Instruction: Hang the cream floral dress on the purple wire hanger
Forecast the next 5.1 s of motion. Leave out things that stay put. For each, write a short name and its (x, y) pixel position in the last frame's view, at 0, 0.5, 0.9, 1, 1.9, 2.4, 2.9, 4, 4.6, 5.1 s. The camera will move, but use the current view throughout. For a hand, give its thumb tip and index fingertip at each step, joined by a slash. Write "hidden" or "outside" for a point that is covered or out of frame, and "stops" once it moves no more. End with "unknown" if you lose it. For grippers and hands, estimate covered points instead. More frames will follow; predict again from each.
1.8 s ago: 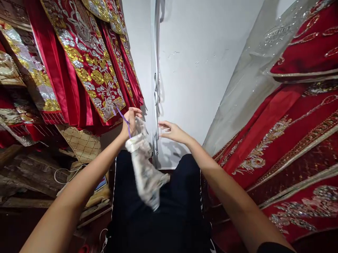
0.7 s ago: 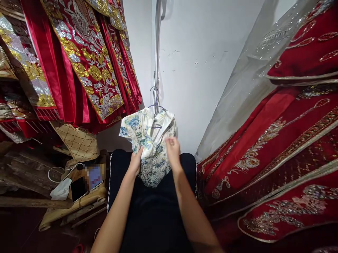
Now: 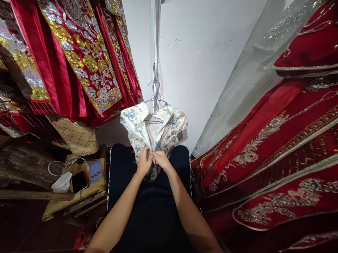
cream floral dress: (154, 138) (154, 137) (153, 139) (152, 137) (151, 136) (163, 142) (157, 156) (149, 143) (159, 135) (156, 136)
purple wire hanger: (155, 111) (155, 111) (155, 111) (155, 111) (155, 111) (155, 111) (155, 111) (164, 108) (160, 100) (157, 102)
left hand: (151, 155)/(150, 150) (154, 155)/(155, 154) (152, 156)/(153, 157) (152, 156)/(153, 157) (119, 106)/(120, 109) (143, 141)/(142, 143) (155, 131)/(157, 132) (134, 114)/(140, 110) (134, 107)/(133, 107) (126, 112)/(126, 114)
right hand: (152, 153)/(152, 159) (153, 153)/(154, 158) (156, 130)/(156, 134) (157, 116)/(157, 119) (154, 130)/(155, 136) (171, 140)/(171, 144) (158, 142)/(155, 144) (169, 126)/(166, 126) (191, 105)/(189, 112) (184, 111)/(182, 112)

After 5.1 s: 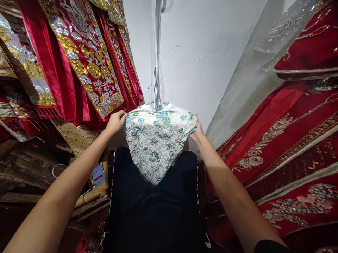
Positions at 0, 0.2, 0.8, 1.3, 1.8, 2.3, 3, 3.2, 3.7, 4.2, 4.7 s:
cream floral dress: (157, 139) (158, 138) (166, 128) (135, 156) (151, 138) (154, 141) (154, 142) (157, 143) (156, 141) stops
purple wire hanger: (157, 105) (158, 103) (178, 89) (138, 129) (147, 105) (154, 110) stops
left hand: (127, 115)/(127, 117) (125, 118)/(124, 119) (138, 114)/(139, 113) (121, 140)/(130, 141) (139, 128)/(141, 124) (154, 140)/(151, 138) (156, 142)/(154, 145) (159, 151)/(157, 154) (156, 121)/(153, 123) (158, 118)/(155, 120) (157, 137)/(153, 138)
right hand: (185, 113)/(183, 114) (190, 106)/(188, 113) (212, 107)/(202, 109) (167, 129)/(167, 120) (178, 99)/(176, 106) (186, 112)/(183, 116) (189, 112)/(186, 115) (188, 132)/(191, 128) (154, 151)/(153, 157) (161, 121)/(160, 116) (170, 100)/(170, 105)

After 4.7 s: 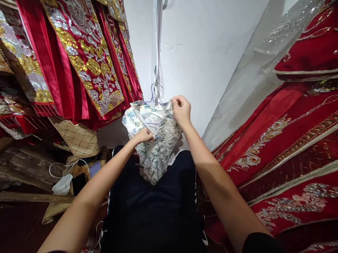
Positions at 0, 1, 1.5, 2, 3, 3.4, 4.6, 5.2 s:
cream floral dress: (155, 141) (148, 148) (150, 161) (160, 157) (150, 144) (157, 141) (158, 139) (153, 148)
purple wire hanger: (153, 112) (153, 112) (153, 112) (153, 112) (161, 110) (157, 108) (156, 104) (136, 110)
left hand: (156, 137)/(152, 138) (124, 121)/(126, 124) (157, 146)/(157, 146) unknown
right hand: (170, 100)/(171, 105) (177, 144)/(179, 142) (155, 131)/(150, 142) (163, 140)/(161, 138) (174, 124)/(172, 116) (180, 115)/(182, 112) (188, 110)/(179, 113) (164, 129)/(160, 117)

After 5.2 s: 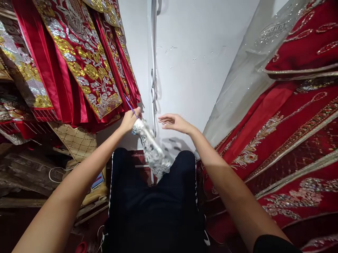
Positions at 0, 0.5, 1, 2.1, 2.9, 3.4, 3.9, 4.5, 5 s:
cream floral dress: (152, 149) (148, 143) (156, 138) (151, 142) (154, 142) (154, 144) (154, 138) (164, 148) (167, 158)
purple wire hanger: (133, 112) (158, 116) (160, 108) (151, 113) stops
left hand: (141, 108)/(142, 118) (139, 116)/(141, 121) (148, 139)/(141, 135) (143, 154)/(132, 147) (158, 159)/(156, 162) (160, 119)/(160, 122) (123, 137)/(126, 138) (151, 137)/(154, 139) unknown
right hand: (162, 130)/(158, 119) (170, 130)/(176, 113) (172, 119)/(179, 103) (158, 148)/(157, 155) (159, 112)/(158, 116) (160, 117)/(160, 125) (158, 140)/(159, 146) (165, 138)/(161, 145) (166, 146)/(166, 144)

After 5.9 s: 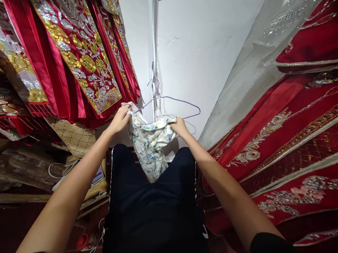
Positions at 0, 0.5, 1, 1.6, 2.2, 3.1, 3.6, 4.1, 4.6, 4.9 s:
cream floral dress: (151, 143) (157, 138) (159, 135) (160, 138) (146, 146) (154, 140) stops
purple wire hanger: (164, 108) (158, 104) (156, 102) (157, 100) (138, 114) (155, 110) (152, 100) stops
left hand: (132, 115)/(133, 116) (133, 106)/(135, 105) (133, 106)/(132, 109) (152, 109)/(153, 111) (118, 120)/(120, 114) (156, 147)/(153, 151) (162, 146)/(158, 142) (155, 103)/(147, 102) (153, 116)/(151, 112) (153, 116)/(151, 109)
right hand: (169, 124)/(168, 124) (185, 116)/(185, 111) unknown

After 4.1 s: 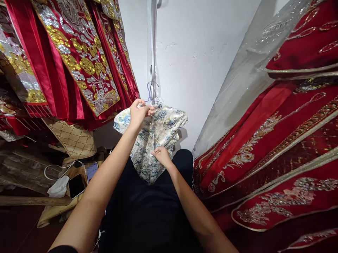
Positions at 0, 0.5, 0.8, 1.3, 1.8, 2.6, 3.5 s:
cream floral dress: (152, 141) (151, 141) (152, 140) (154, 141) (158, 140) (149, 149) (157, 155)
left hand: (152, 105)/(145, 104) (151, 118)/(149, 114) (151, 118)/(149, 111) (151, 117)/(151, 110) (150, 141)/(150, 141) (130, 132)/(130, 130) (156, 141)/(162, 136)
right hand: (151, 150)/(153, 155) (154, 116)/(151, 117) (153, 117)/(153, 118) (152, 116)/(152, 116) (188, 107)/(190, 111) (180, 140)/(181, 140) unknown

